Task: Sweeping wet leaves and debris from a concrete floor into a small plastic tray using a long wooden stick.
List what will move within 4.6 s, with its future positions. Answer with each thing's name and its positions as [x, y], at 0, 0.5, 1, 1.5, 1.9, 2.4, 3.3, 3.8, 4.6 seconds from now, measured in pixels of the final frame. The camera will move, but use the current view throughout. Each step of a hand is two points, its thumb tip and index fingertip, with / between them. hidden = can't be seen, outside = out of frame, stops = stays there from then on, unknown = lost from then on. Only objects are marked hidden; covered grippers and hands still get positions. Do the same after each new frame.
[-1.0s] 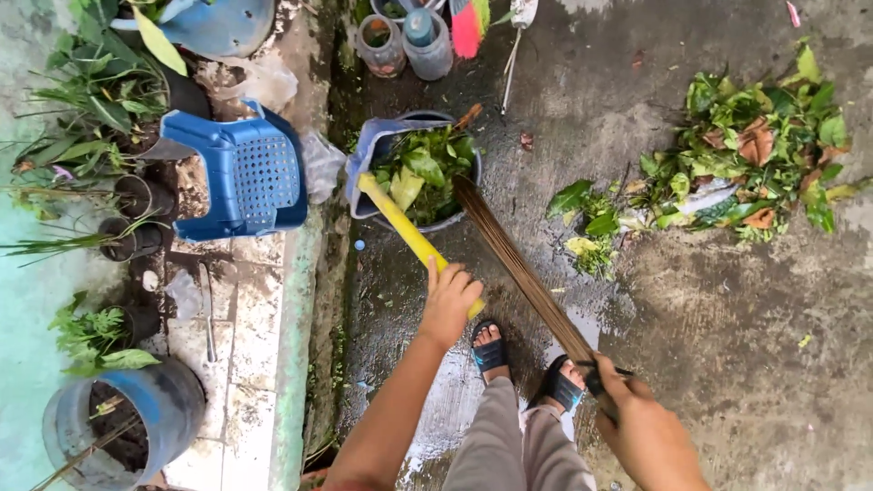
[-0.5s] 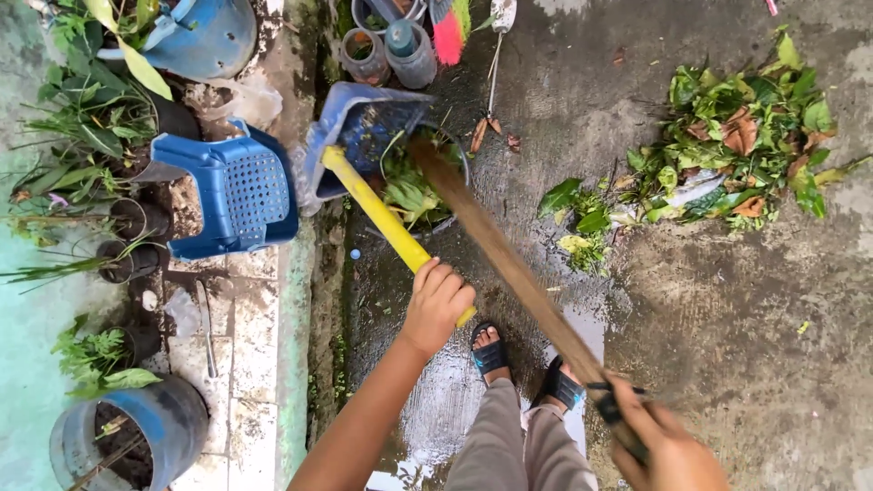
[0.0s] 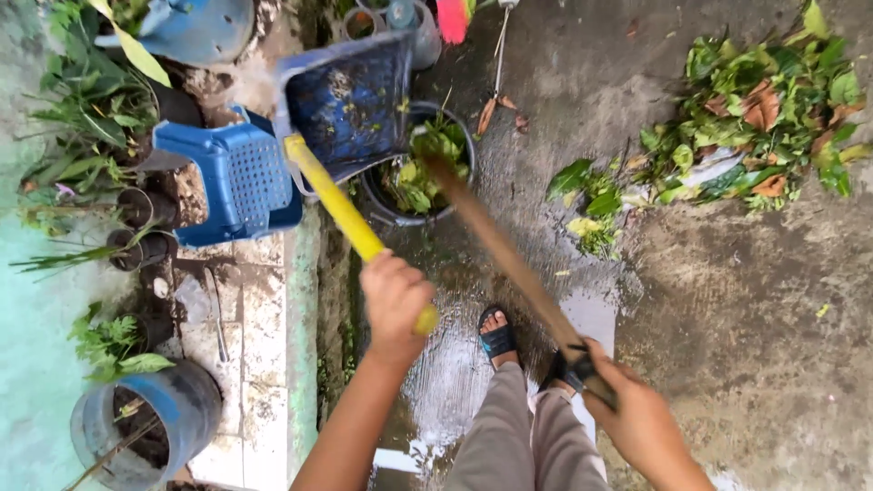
blue dustpan with yellow handle: [344, 120] [305, 140] [353, 174] [414, 183] [504, 157] [605, 151] [642, 156] [647, 176] [709, 167]
brown stick broom: [510, 266] [494, 354] [581, 287] [524, 186] [708, 211] [757, 255] [725, 284] [809, 182] [780, 298]
pile of green and brown leaves: [757, 123] [757, 123] [757, 123] [757, 123] [757, 123] [757, 123] [774, 105] [760, 106] [743, 103]
single broad green leaf: [569, 177] [569, 177] [569, 177] [560, 108] [603, 88] stops
small clump of green leaf scraps: [596, 218] [596, 218] [596, 218] [596, 218] [596, 218] [611, 197] hidden hidden hidden
left hand: [427, 287]/[431, 294] [320, 312]/[327, 344] [315, 341]/[307, 379] [370, 334]/[370, 373] [461, 305]/[465, 330] [552, 283]/[564, 295] [591, 271]/[606, 277] [593, 272]/[604, 273] [650, 239]/[666, 234]
right hand: [583, 400]/[589, 343] [559, 453]/[556, 399] [612, 368]/[620, 338] [547, 247]/[557, 223] [720, 315]/[732, 288] [834, 321]/[845, 356] [835, 387]/[816, 384] [862, 283]/[853, 248] [860, 400]/[846, 395]

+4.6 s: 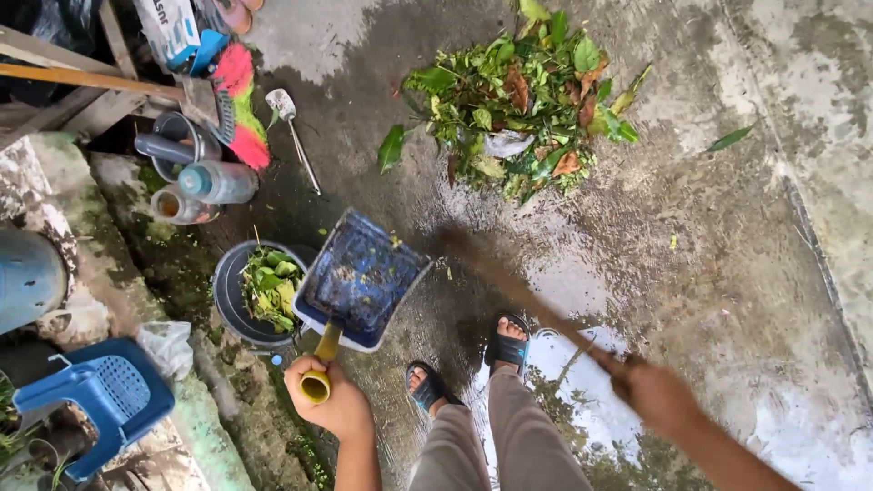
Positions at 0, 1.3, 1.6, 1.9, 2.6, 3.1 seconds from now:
blue dustpan with yellow handle: [360, 282] [453, 209] [441, 197] [434, 180] [430, 174] [432, 185]
brown stick broom: [539, 307] [603, 246] [780, 247] [662, 137] [520, 190] [665, 167]
pile of green and brown leaves: [516, 109] [516, 109] [516, 109] [516, 109] [485, 112] [476, 113]
left hand: [334, 366]/[323, 371] [394, 230]/[383, 227] [380, 215]/[374, 214] [384, 213]/[376, 210] [425, 198]/[412, 199] [414, 232]/[410, 227]
right hand: [616, 377]/[611, 373] [604, 361]/[625, 329] [739, 321]/[771, 302] [645, 234]/[639, 219] [601, 290]/[573, 243] [791, 275]/[768, 218]

